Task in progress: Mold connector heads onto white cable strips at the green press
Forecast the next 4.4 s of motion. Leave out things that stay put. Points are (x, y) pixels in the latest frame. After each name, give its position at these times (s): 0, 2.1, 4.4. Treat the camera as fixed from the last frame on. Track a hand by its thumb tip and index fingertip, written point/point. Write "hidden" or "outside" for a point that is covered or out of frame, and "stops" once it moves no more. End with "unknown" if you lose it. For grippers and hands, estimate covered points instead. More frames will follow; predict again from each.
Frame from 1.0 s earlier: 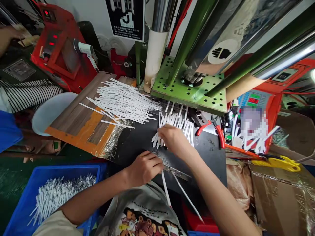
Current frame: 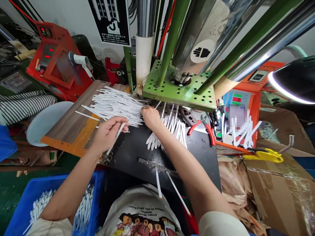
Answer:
metal fixture bar: (160, 168) (160, 168) (172, 96)
metal fixture bar: hidden (174, 110) (165, 152)
white cable strip: (116, 138) (154, 181) hidden
left hand: (122, 123)/(127, 122) (153, 116)/(158, 114) (164, 99)/(170, 95)
right hand: (148, 114)/(145, 112) (191, 117)/(188, 114) (184, 102)/(179, 94)

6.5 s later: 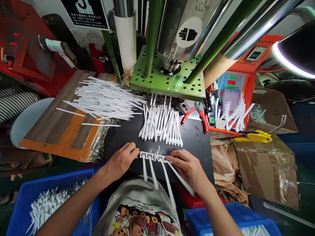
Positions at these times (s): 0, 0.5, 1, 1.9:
white plastic sprue: (157, 153) (225, 155) hidden hidden
left hand: (135, 154)/(137, 159) (137, 154)/(142, 153) (150, 169)/(158, 167) (116, 126)/(116, 128)
right hand: (175, 161)/(166, 160) (248, 156)/(240, 150) (169, 172)/(160, 168) (146, 113)/(143, 114)

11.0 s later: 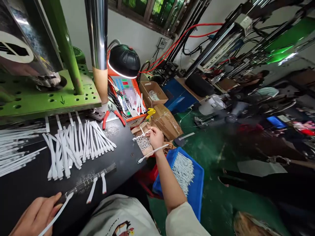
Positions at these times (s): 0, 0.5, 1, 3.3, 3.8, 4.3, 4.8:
metal fixture bar: hidden hidden (92, 178) hidden (75, 194) stops
pile of plain white cable strips: (15, 149) (15, 149) (15, 149) (15, 149) (15, 149) outside outside
white plastic sprue: (142, 136) (129, 118) hidden hidden hidden hidden hidden
right hand: (149, 129)/(145, 128) (134, 117)/(131, 115) (153, 132)/(151, 134) unknown

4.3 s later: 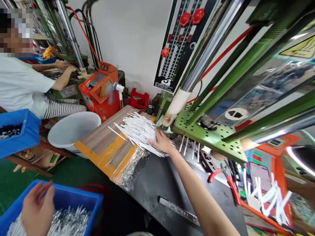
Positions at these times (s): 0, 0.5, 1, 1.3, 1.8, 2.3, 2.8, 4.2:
pile of plain white cable strips: (142, 132) (142, 135) (149, 141) (148, 142) (146, 145) (154, 146) stops
white cable strip: hidden hidden hidden hidden hidden (176, 183) (210, 215) outside
white cable strip: hidden hidden hidden hidden hidden hidden (180, 194) outside
right hand: (149, 141)/(155, 130) (155, 153)/(157, 135) (178, 166)/(173, 155) (172, 152)/(167, 146) (158, 154)/(156, 144) (185, 194)/(183, 192) (200, 220)/(196, 218) (199, 205)/(193, 203)

